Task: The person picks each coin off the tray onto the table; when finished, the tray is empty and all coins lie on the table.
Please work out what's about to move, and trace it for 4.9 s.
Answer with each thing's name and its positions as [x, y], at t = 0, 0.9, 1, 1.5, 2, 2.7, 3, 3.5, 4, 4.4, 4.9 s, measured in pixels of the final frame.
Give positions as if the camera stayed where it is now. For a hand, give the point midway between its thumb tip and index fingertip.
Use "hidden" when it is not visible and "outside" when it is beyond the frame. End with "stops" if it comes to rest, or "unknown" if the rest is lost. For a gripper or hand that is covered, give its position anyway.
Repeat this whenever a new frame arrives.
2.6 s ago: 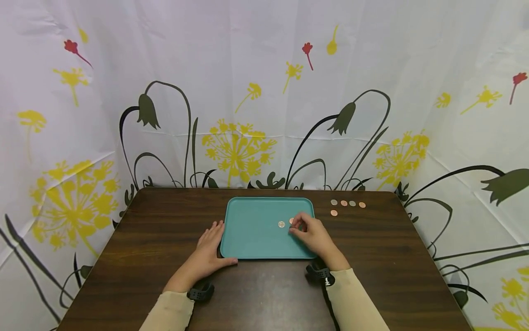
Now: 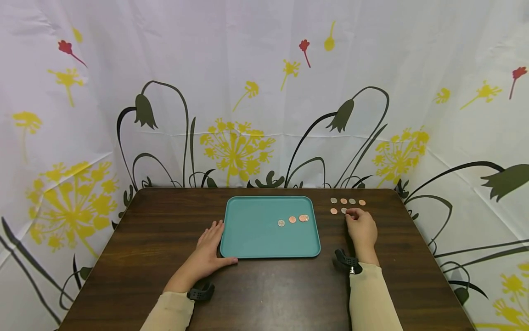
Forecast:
copper coin: [302, 218] [302, 218] [302, 218] [302, 218] [303, 225] [303, 228] [304, 228] [312, 220] [337, 216] [358, 212] [357, 212]
right hand: [335, 212] [319, 206] [313, 206] [296, 216] [293, 223] [290, 226] [292, 227] [298, 220] [336, 205] [346, 209] [347, 212]

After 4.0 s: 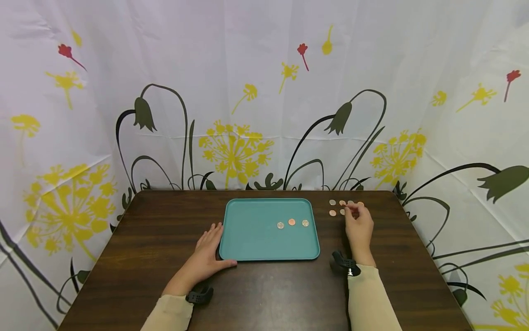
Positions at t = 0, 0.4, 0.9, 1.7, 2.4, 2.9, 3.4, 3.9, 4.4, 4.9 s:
copper coin: [336, 218] [356, 214] [355, 214] stops
right hand: [335, 207] [345, 211] [346, 214] [345, 212] [342, 212] [341, 211] [306, 212] [294, 222] stops

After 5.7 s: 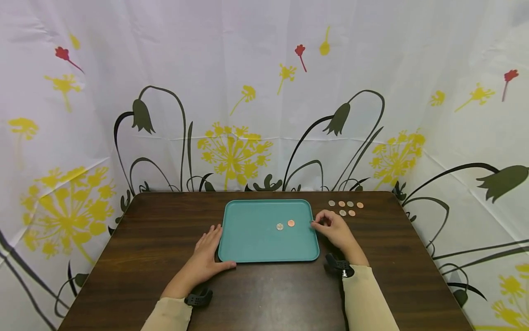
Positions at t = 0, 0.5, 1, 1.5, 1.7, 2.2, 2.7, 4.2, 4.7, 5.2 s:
silver coin: [313, 223] [327, 212] [361, 212] stops
right hand: [302, 223] [318, 211] [352, 209] [354, 213] [354, 213] [353, 214] [351, 214] [297, 211] [272, 225] [270, 229]

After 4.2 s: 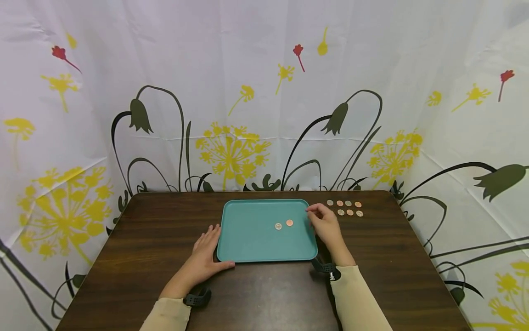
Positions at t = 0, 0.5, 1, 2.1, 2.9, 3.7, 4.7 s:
silver coin: [278, 226] [278, 226] [277, 228] [283, 230] [321, 213] [332, 224] [331, 223]
right hand: [295, 210] [271, 225] [269, 228] [271, 228] [310, 210] [321, 221] [322, 217]

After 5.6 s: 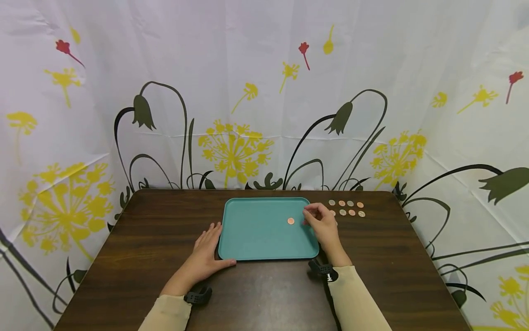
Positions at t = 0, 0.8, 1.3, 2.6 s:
copper coin: [291, 221] [291, 227] [292, 227] [331, 213]
right hand: [292, 210] [279, 223] [280, 227] [323, 210]

